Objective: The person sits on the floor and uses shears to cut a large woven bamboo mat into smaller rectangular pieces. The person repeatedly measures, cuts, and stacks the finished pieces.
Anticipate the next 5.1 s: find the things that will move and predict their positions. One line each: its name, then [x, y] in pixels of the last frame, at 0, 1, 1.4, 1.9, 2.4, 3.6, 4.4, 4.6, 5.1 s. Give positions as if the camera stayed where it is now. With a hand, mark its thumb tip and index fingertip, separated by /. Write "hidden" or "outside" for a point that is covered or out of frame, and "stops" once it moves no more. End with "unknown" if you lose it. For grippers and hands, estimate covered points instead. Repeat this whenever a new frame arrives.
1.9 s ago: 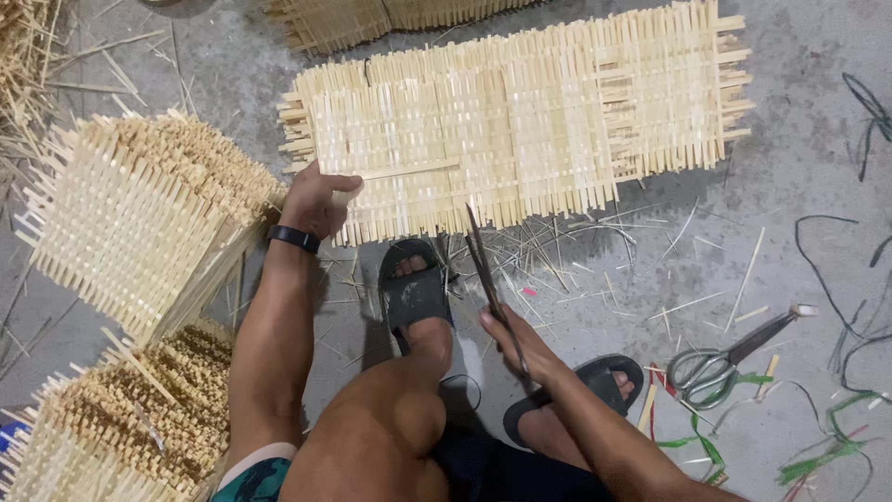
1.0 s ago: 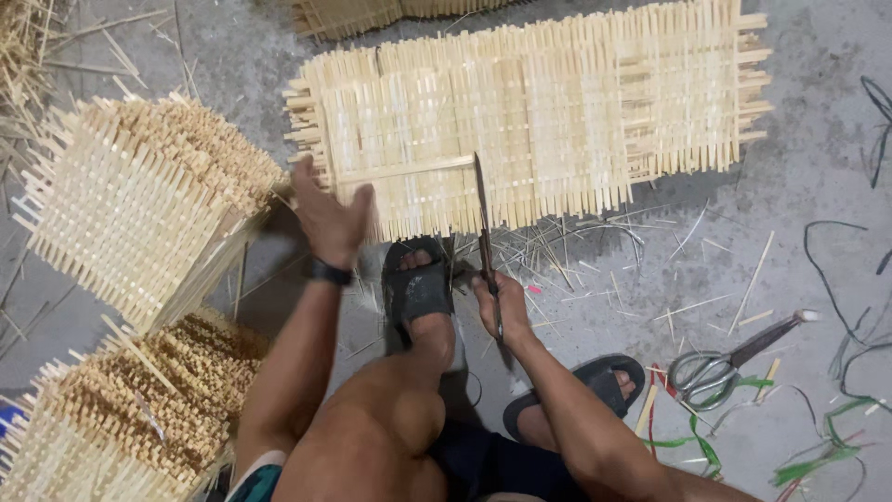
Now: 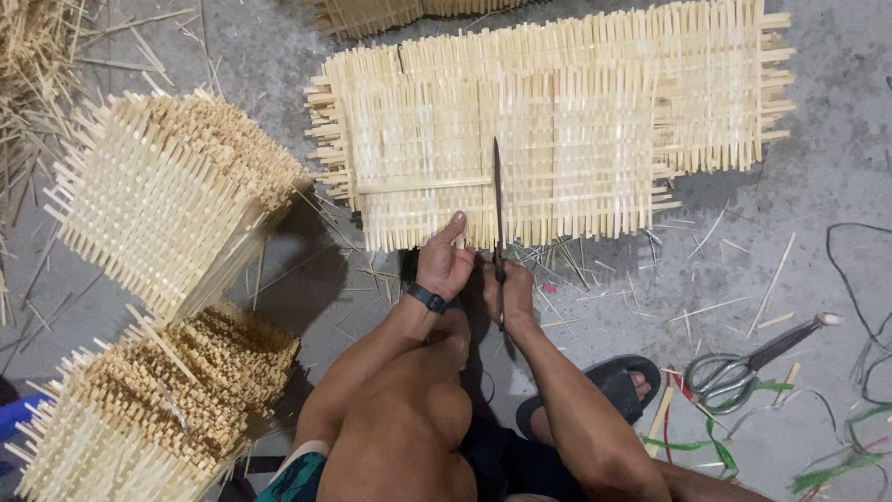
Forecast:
large black shears: [499, 240] [518, 241] [502, 207] [516, 186] [517, 190] [503, 285] stops
bamboo measuring strip: [424, 184] [426, 193] [426, 201] [424, 194] [418, 188] [539, 204] [741, 257] [695, 216] [679, 186]
woven bamboo mat: [502, 160] [506, 171] [513, 175] [528, 187] [610, 171] [610, 171] [610, 171] [610, 171] [627, 194]
square woven bamboo piece: hidden hidden hidden hidden [443, 197] [556, 229] [659, 221] [614, 224] [606, 205]
left hand: [458, 216]/[464, 217] [460, 223]/[467, 221] [458, 233]/[469, 228] [461, 241]/[468, 231] [462, 243]/[472, 236] [512, 286]/[513, 265] [533, 282]/[528, 248] [494, 213]/[487, 199] [537, 219]/[532, 199]
right hand: [487, 263]/[489, 274] [515, 269]/[506, 289] [491, 235]/[493, 233] [498, 213]/[495, 232] [493, 221]/[495, 230] [579, 256]/[613, 239] [668, 263]/[686, 269] [653, 241]/[658, 243] [641, 214]/[654, 196]

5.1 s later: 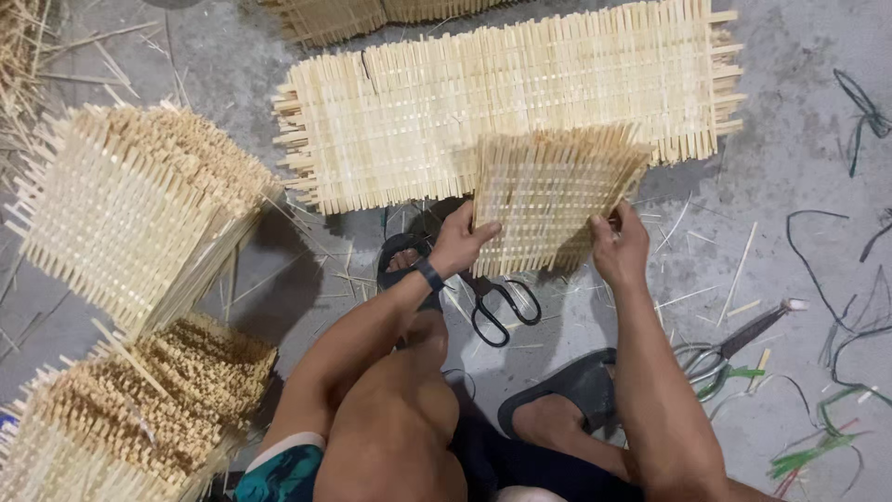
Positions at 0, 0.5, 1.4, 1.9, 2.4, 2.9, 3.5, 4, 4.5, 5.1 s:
bamboo measuring strip: [627, 188] [682, 185] [639, 212] [713, 209] [789, 205] [685, 182] [614, 207] hidden hidden [701, 279]
woven bamboo mat: [555, 188] [194, 186] [93, 273] [136, 214] hidden hidden hidden hidden hidden hidden
square woven bamboo piece: [555, 206] [236, 144] [113, 236] [144, 186] [86, 221] stops
stack of long woven bamboo mats: [509, 105] [509, 105] [509, 105] [509, 105] [509, 105] [491, 110] [491, 115] [521, 121] [675, 211] [672, 181]
left hand: [497, 225]/[492, 206] [269, 211]/[271, 216] [127, 257]/[191, 240] [171, 198]/[215, 192] [222, 185]/[248, 203] [320, 170]/[293, 189] [314, 180]/[316, 187] [336, 179]/[327, 191] [502, 166]/[478, 151] [487, 169]/[451, 155]
right hand: [596, 217]/[607, 200] [614, 199]/[612, 201] [577, 246]/[571, 245] [720, 271]/[712, 274] [790, 266]/[789, 257] [656, 185]/[645, 196] [633, 149]/[620, 156] [660, 172]/[654, 173] [779, 316]/[764, 303] [665, 280]/[649, 288]

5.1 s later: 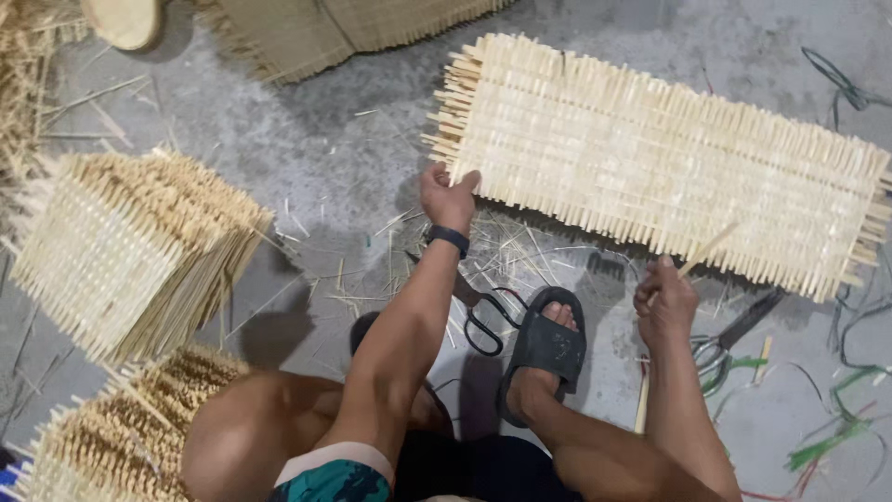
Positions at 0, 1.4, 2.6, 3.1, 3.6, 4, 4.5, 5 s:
bamboo measuring strip: [701, 254] [655, 257] [734, 279] [736, 273] [735, 284] [610, 191] [519, 178] [523, 190]
stack of long woven bamboo mats: [662, 160] [674, 158] [683, 168] [676, 168] [654, 158] [648, 161] [648, 167] [662, 177]
long woven bamboo mat: hidden [652, 153] [674, 163] [665, 160] [644, 152] [641, 154] [643, 159] [663, 173]
left hand: [478, 173]/[442, 165] [508, 178]/[482, 162] [504, 177]/[474, 164] [506, 180]/[465, 176] [500, 176]/[466, 173] [504, 173]/[485, 162] [517, 175]/[509, 167] [510, 181]/[503, 181]
right hand: [666, 259]/[652, 269] [652, 242]/[633, 254] [732, 243]/[726, 241] [728, 243]/[724, 249] [728, 267]/[714, 273] [624, 220]/[621, 198] [534, 183]/[530, 168] [495, 335]/[497, 312]

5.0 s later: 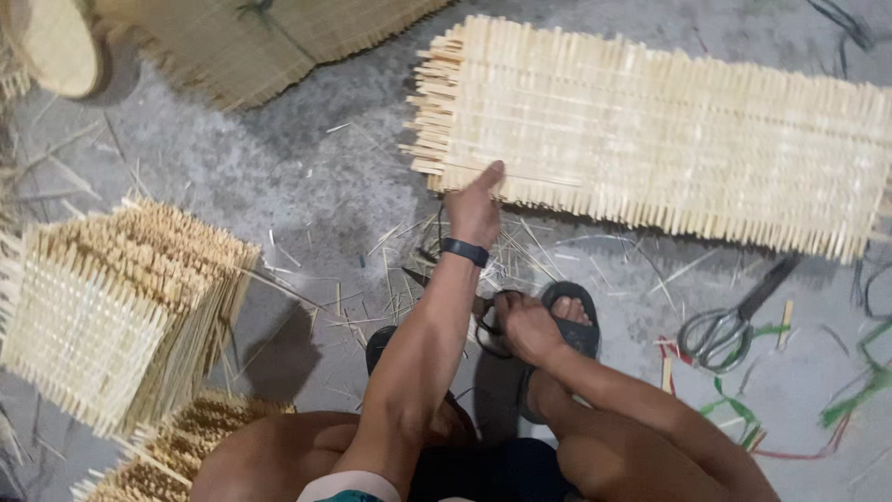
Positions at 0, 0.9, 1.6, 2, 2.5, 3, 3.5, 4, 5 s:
large black shears: [477, 307] [483, 306] [546, 278] [543, 249] [539, 248] [540, 235] [546, 221] [555, 207] [550, 189]
bamboo measuring strip: [513, 176] [502, 165] [490, 182] [483, 175] [473, 180] [472, 185] [473, 191] [478, 193] [475, 204]
stack of long woven bamboo mats: [662, 137] [659, 160] [668, 174] stops
long woven bamboo mat: [662, 134] [665, 149] [674, 164] [671, 162] [654, 160] [646, 160] [645, 161] [656, 161] [663, 153]
left hand: [498, 169]/[491, 170] [479, 159]/[468, 151] [479, 175]/[455, 152] [471, 172]/[457, 160] [502, 188]/[499, 176] [514, 189]/[502, 192] [515, 194]/[505, 195] [518, 200]/[510, 204] [518, 206]/[520, 201]
right hand: [509, 329]/[507, 305] [502, 341]/[511, 321] [532, 299]/[508, 307] [522, 268]/[514, 286] [520, 278]/[519, 285] [521, 261]/[518, 275] [525, 243]/[521, 262] [535, 236]/[529, 239] [535, 225]/[527, 225]

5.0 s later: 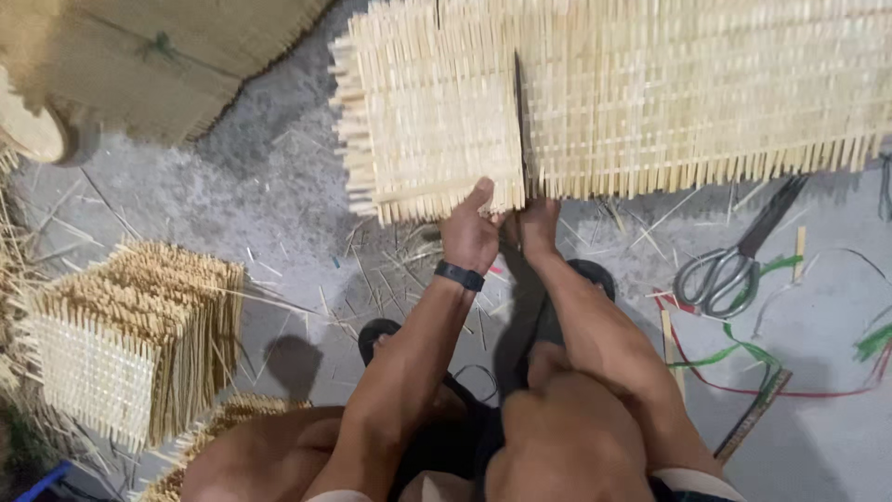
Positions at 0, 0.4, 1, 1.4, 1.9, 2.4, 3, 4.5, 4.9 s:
large black shears: [525, 160] [530, 190] [532, 150] [531, 144] [531, 133] [532, 118] [526, 111] [479, 232] [479, 232]
bamboo measuring strip: [439, 192] [429, 197] [428, 200] [430, 202] [431, 204] [430, 206] [425, 203] [335, 235] [454, 183]
long woven bamboo mat: [627, 95] [612, 94] [627, 104] [628, 104] [633, 101] [637, 107] [680, 75] stops
square woven bamboo piece: hidden hidden hidden hidden hidden hidden [429, 141] [393, 184] outside
left hand: [482, 186]/[488, 180] [483, 183]/[483, 178] [486, 192]/[489, 183] [484, 192]/[490, 182] [485, 197]/[490, 188] [483, 197]/[487, 192] [483, 192]/[487, 182] [400, 292]/[392, 261] outside
right hand: [520, 201]/[512, 202] [524, 221]/[517, 232] [526, 177]/[530, 181] [537, 175]/[529, 179] [534, 170]/[523, 169] [541, 150]/[531, 160] [522, 150]/[524, 158] [403, 311]/[396, 285] [459, 266]/[460, 254]

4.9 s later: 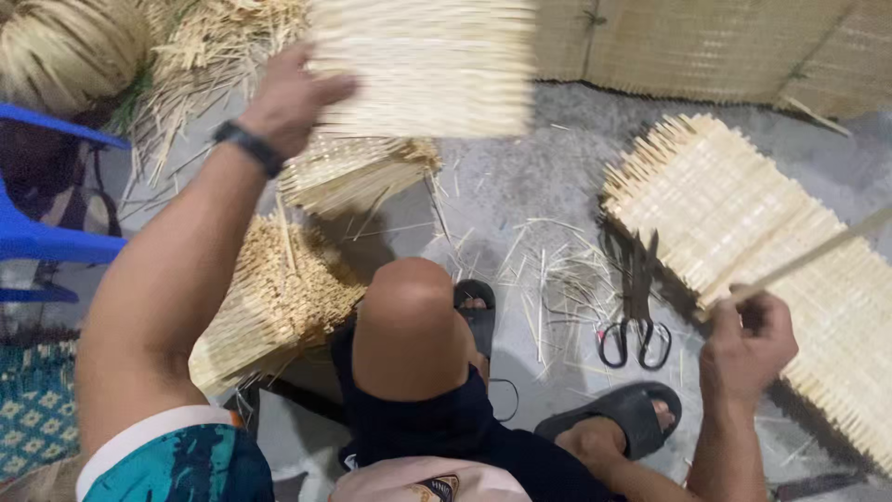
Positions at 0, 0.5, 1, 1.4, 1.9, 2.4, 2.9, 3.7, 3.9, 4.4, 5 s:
large black shears: [634, 300] [634, 300] [634, 300] [634, 300] [634, 300] [624, 300] [620, 307] [630, 333] [639, 308] [615, 302] [630, 306]
bamboo measuring strip: [808, 255] [759, 241] [792, 293] [770, 298] [773, 297] [886, 334] [637, 217] [643, 212] [634, 213] [638, 209] [603, 229]
long woven bamboo mat: [843, 321] [843, 321] [843, 321] [862, 343] [861, 339] outside [719, 230] [719, 230] [716, 228] [723, 217] [708, 235]
square woven bamboo piece: [421, 63] [355, 112] stops
left hand: [358, 82]/[352, 52] [311, 158]/[289, 163] [591, 155]/[595, 124] [738, 287]/[719, 252] [766, 284]/[751, 265] [859, 295]/[855, 273] [616, 193]/[617, 182] [619, 188]/[621, 180] [614, 191]/[617, 176] [624, 236]/[605, 213] [620, 258]/[617, 260]
right hand: [725, 299]/[731, 293] [708, 286]/[712, 280] [819, 344]/[822, 339] [823, 338]/[821, 331] [821, 331]/[822, 325] [618, 335]/[644, 332] [617, 337]/[658, 329] [627, 347]/[604, 372] [630, 322]/[614, 342] [599, 322]/[596, 329] [620, 314]/[611, 317]

